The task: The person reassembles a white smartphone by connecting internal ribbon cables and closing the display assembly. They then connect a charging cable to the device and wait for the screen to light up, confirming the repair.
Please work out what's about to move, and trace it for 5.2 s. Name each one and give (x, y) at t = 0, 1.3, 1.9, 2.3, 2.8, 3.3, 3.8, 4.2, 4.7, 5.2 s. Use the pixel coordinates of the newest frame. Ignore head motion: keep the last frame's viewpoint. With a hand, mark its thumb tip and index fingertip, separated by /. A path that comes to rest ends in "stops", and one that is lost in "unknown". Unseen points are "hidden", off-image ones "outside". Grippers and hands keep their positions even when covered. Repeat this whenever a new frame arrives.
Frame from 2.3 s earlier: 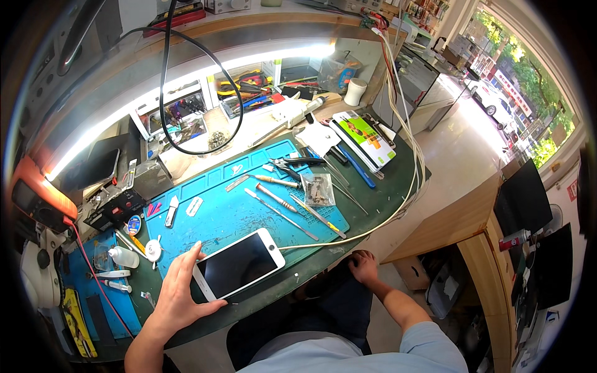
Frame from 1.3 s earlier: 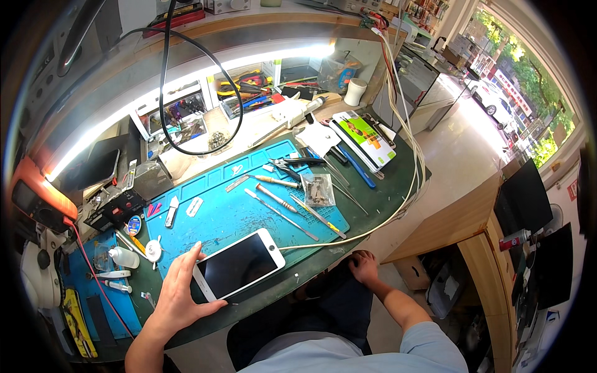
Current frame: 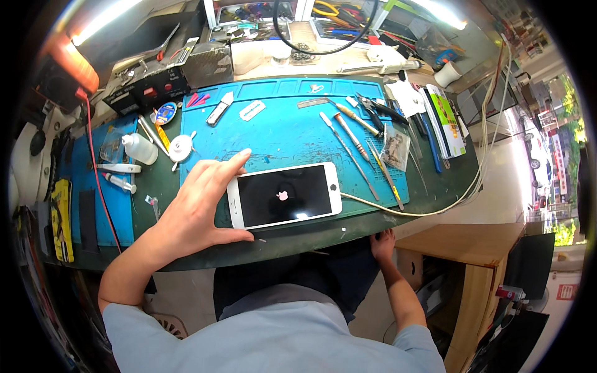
left hand: (246, 236)/(253, 153) (185, 191)/(202, 179) (205, 203)/(199, 186) (175, 208)/(198, 192) (153, 171)/(153, 141) (204, 225)/(217, 219) (196, 177)/(214, 167) (195, 156)/(202, 143) (193, 152)/(195, 140) (197, 157)/(199, 144)
right hand: (372, 234)/(376, 228) (368, 240)/(372, 229) (374, 234)/(379, 226) (376, 237)/(380, 229) (369, 237)/(370, 229) (352, 143)/(349, 128) (341, 127)/(352, 124) (331, 122)/(340, 121) (265, 120)/(265, 108) (266, 109)/(272, 102)

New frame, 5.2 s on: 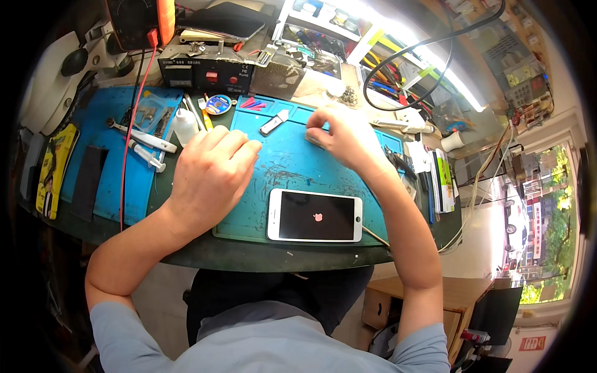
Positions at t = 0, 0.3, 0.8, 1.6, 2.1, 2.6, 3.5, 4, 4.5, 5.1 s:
left hand: (245, 159)/(254, 147) (246, 157)/(254, 146) (246, 157)/(253, 147) (279, 191)/(287, 180) (262, 174)/(274, 169) (238, 133)/(246, 130) (217, 136)/(236, 113) (227, 169)/(255, 141) (221, 188)/(257, 179) (208, 191)/(245, 186)
right hand: (310, 135)/(316, 131) (293, 137)/(296, 131) (325, 130)/(315, 126) (309, 210)/(290, 192) (285, 295)/(275, 291) (351, 233)/(350, 231) (352, 268)/(353, 260) (346, 262)/(348, 255) stops

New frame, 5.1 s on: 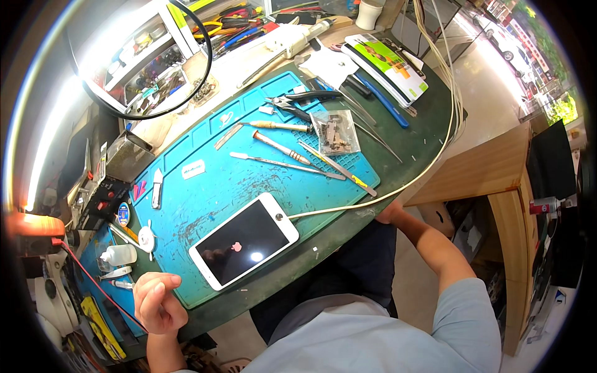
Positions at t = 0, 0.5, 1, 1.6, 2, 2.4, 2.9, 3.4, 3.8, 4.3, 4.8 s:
round white lid: (146, 239) (146, 239) (146, 239) (146, 239) (146, 239) (146, 239) (146, 239) (146, 239) (146, 239) (150, 236) (139, 220)
left hand: (159, 286)/(159, 278) (160, 284)/(160, 275) (159, 281)/(160, 271) (160, 279)/(161, 270) (161, 278)/(163, 269) (161, 277)/(163, 269) (167, 259)/(158, 236) (146, 253)/(136, 226) (151, 244)/(145, 229) (157, 244)/(142, 217) (143, 231)/(130, 206)

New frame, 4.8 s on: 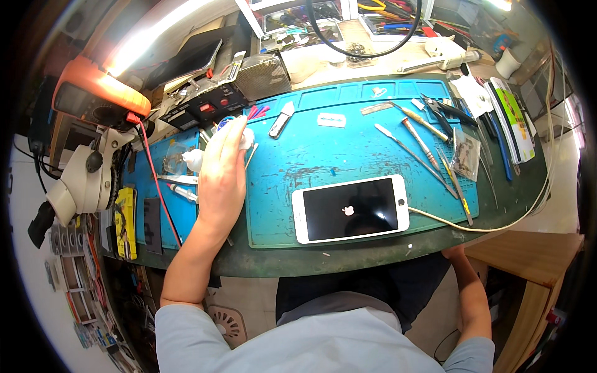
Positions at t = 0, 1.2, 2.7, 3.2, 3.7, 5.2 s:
left hand: (241, 151)/(244, 121) (259, 165)/(268, 129) (344, 295)/(365, 286) (342, 289)/(363, 276) (366, 306)/(373, 294) (235, 243)/(208, 222)

